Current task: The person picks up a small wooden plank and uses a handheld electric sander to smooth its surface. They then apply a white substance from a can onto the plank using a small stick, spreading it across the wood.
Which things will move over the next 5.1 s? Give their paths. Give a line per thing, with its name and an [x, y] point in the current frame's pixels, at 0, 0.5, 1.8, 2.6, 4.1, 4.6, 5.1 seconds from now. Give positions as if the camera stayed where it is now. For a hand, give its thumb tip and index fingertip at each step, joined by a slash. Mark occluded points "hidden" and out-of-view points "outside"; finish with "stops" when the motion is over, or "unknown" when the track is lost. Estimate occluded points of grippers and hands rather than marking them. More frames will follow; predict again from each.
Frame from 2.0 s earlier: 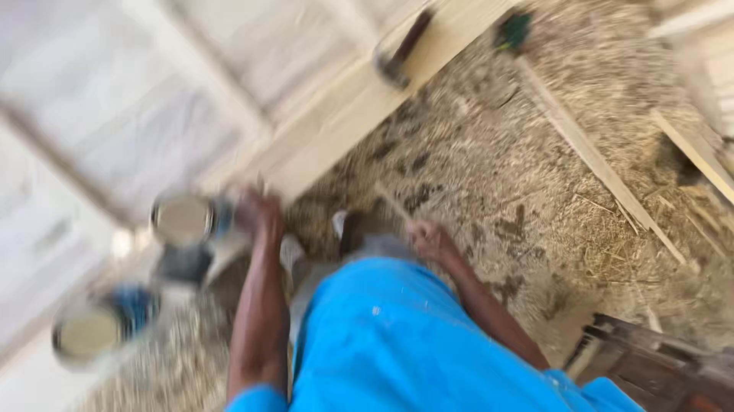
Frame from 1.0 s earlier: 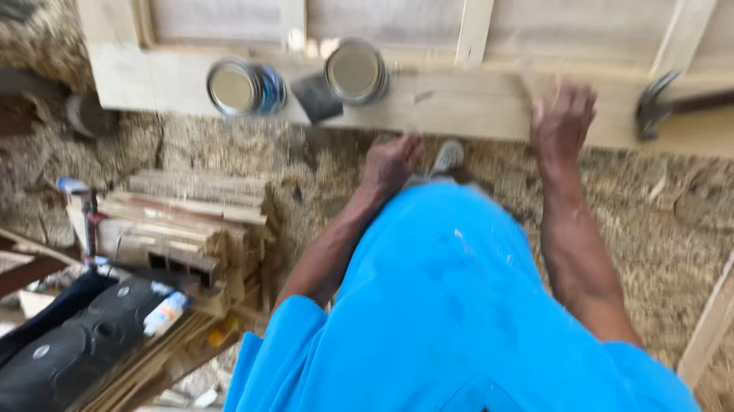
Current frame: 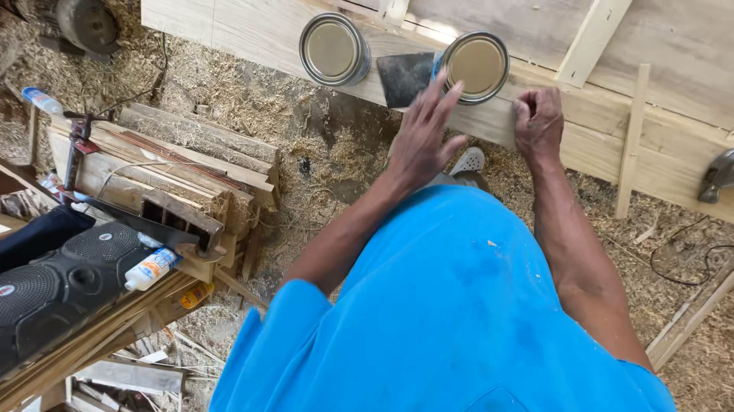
left hand: [460, 144]/[454, 88] [465, 259]/[492, 241] [528, 207]/[531, 194] [443, 284]/[433, 274] [441, 266]/[442, 273] [548, 199]/[550, 164] [405, 164]/[391, 132]
right hand: [519, 99]/[525, 104] [524, 111]/[532, 107] [631, 289]/[620, 285] [589, 262]/[589, 246] [582, 145]/[607, 129] [600, 140]/[630, 127] [573, 190]/[591, 186]

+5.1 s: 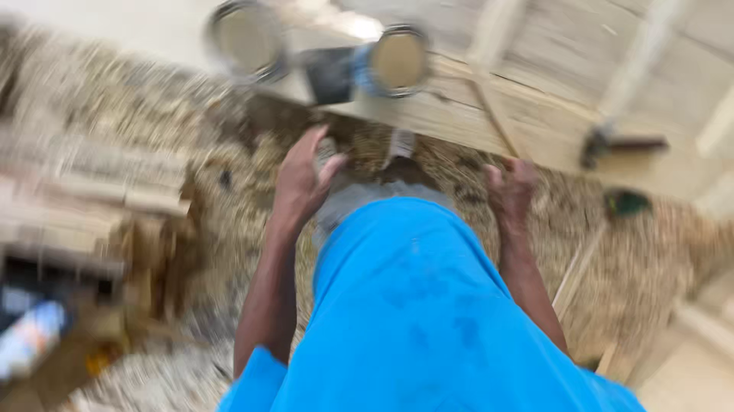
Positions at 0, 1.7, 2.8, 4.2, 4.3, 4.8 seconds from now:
thin wooden stick: [498, 120] [498, 120] [498, 120] [534, 48] [528, 51] [492, 99]
small wooden plank: hidden [709, 179] [501, 101] [513, 92] stops
metal lid with white-coated underside: [400, 59] hidden hidden [356, 106] [360, 99] [401, 55]
left hand: [342, 163]/[321, 131] [455, 126]/[453, 109] unknown
right hand: [492, 169]/[506, 164] [724, 161]/[716, 162] [443, 137]/[470, 123] [529, 92]/[526, 82] [526, 93]/[523, 84] [533, 118]/[530, 99]

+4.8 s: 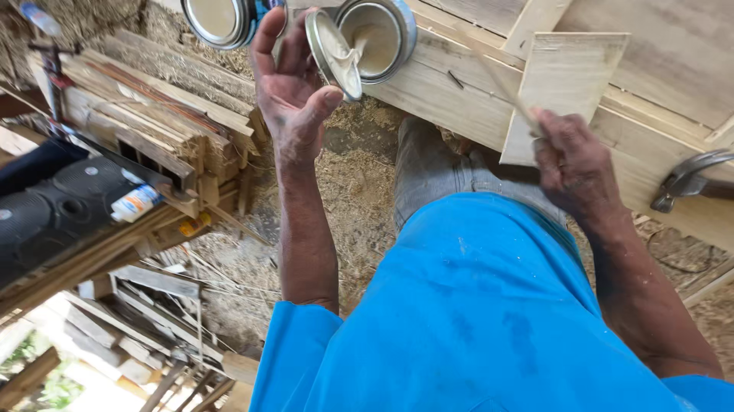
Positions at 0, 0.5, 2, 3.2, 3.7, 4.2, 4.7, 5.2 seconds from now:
thin wooden stick: [516, 103] [446, 147] [434, 115] [457, 86] [453, 76] [441, 84] [428, 72] [445, 97]
light blue can of white paste: [375, 38] [375, 38] [375, 38] [375, 38] [375, 38] [375, 38] [375, 38] [395, 50]
metal lid with white-coated underside: [334, 55] [334, 63] [336, 70] [317, 71] [301, 106] outside outside outside
left hand: [338, 96]/[275, 16] [337, 106]/[263, 28] [337, 107]/[283, 40] [294, 88]/[287, 44] [267, 108]/[297, 78] outside [300, 111]/[263, 72] [393, 96]/[379, 4]
right hand: [541, 144]/[538, 121] [485, 183]/[467, 143] [465, 156]/[443, 122] [477, 135]/[478, 93] [476, 117]/[468, 96] [448, 122]/[443, 100] [416, 109]/[416, 94] [431, 143]/[435, 113]

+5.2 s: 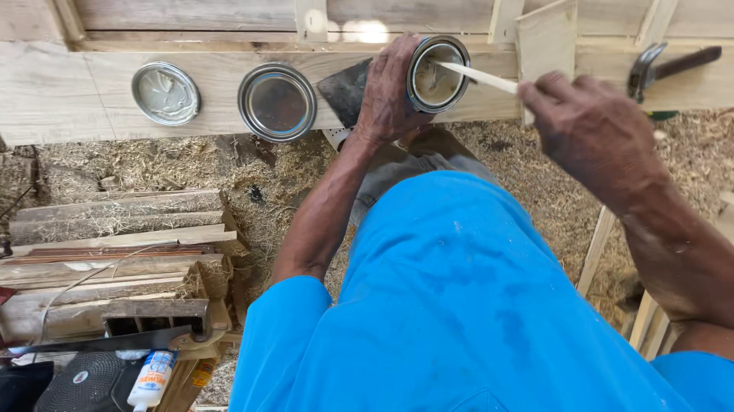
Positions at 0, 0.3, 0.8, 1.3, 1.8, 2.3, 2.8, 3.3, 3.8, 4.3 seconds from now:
thin wooden stick: [510, 86] [541, 110] [483, 129] [482, 118] [463, 124] [469, 114] [478, 102] [477, 112] [512, 126] [593, 140]
small wooden plank: [547, 51] [547, 51] [547, 51] [547, 51] [547, 51] [547, 51] [547, 51] [547, 51] [547, 51] [544, 66]
light blue can of white paste: [432, 74] [443, 81] [441, 86] [452, 78] [452, 82] [457, 82] [450, 76] [438, 81] [440, 75] [440, 75]
left hand: [436, 113]/[418, 41] [445, 117]/[445, 50] [447, 119]/[435, 55] [459, 108]/[439, 55] [456, 112]/[443, 58] [456, 113]/[449, 54] [456, 108]/[440, 50] [460, 111]/[420, 52] [422, 150]/[405, 130] [506, 115]/[505, 121]
right hand: [546, 118]/[535, 95] [579, 141]/[571, 114] [496, 156]/[498, 129] [492, 146]/[499, 130] [463, 145]/[459, 135] [476, 135]/[465, 135] [487, 123]/[476, 122] [487, 141]/[475, 132] [527, 144]/[504, 152] [612, 154]/[590, 147]

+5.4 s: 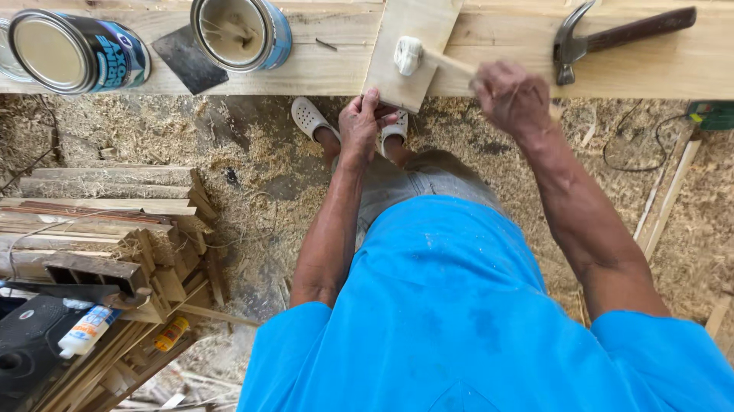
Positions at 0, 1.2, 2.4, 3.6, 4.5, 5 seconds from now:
thin wooden stick: [476, 73] [491, 36] [251, 14] [336, 25] [262, 31] [133, 70]
small wooden plank: [411, 48] [417, 38] [389, 10] [389, 10] [389, 10] hidden
metal lid with dark-coated underside: [50, 51] [50, 51] [90, 47] [68, 49] outside outside
left hand: [373, 90]/[385, 97] [374, 86]/[386, 91] [128, 75]/[70, 1] [131, 78]/[55, 2] outside outside
right hand: [476, 83]/[479, 76] [480, 38]/[479, 25] [279, 31]/[271, 20] [355, 51]/[352, 44] [265, 54]/[270, 53] [161, 90]/[148, 71]

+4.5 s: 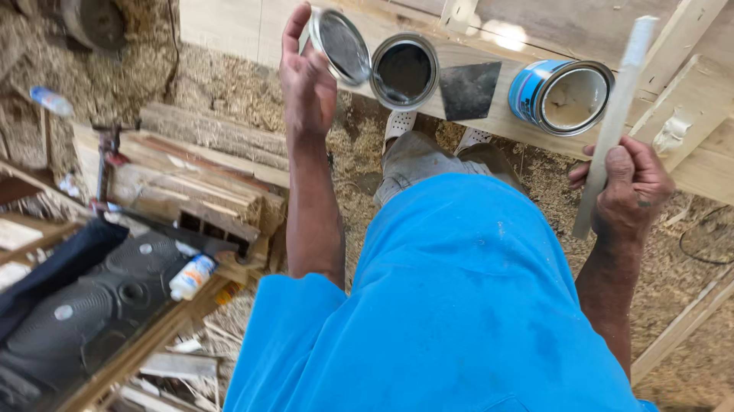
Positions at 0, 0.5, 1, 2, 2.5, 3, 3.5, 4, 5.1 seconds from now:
thin wooden stick: [614, 126] [505, 132] [525, 142] [421, 146] [397, 136] [398, 144] [393, 154] [391, 171] [396, 176]
metal lid with dark-coated underside: [339, 47] [394, 58] [406, 61] [393, 58] [396, 50] [404, 46] [364, 30] [375, 39] [370, 29]
left hand: [320, 65]/[305, 8] [394, 81]/outside [411, 89]/outside [392, 68]/outside [401, 65]/outside [436, 80]/outside [395, 68]/outside [409, 85]/outside [406, 80]/outside
right hand: [614, 148]/[601, 141] [520, 154]/[522, 139] [513, 149]/[516, 131] [434, 177]/[432, 151] [400, 156]/[395, 136] [396, 170]/[398, 147] [395, 183]/[404, 160] [399, 193]/[400, 177] [403, 199]/[404, 182]

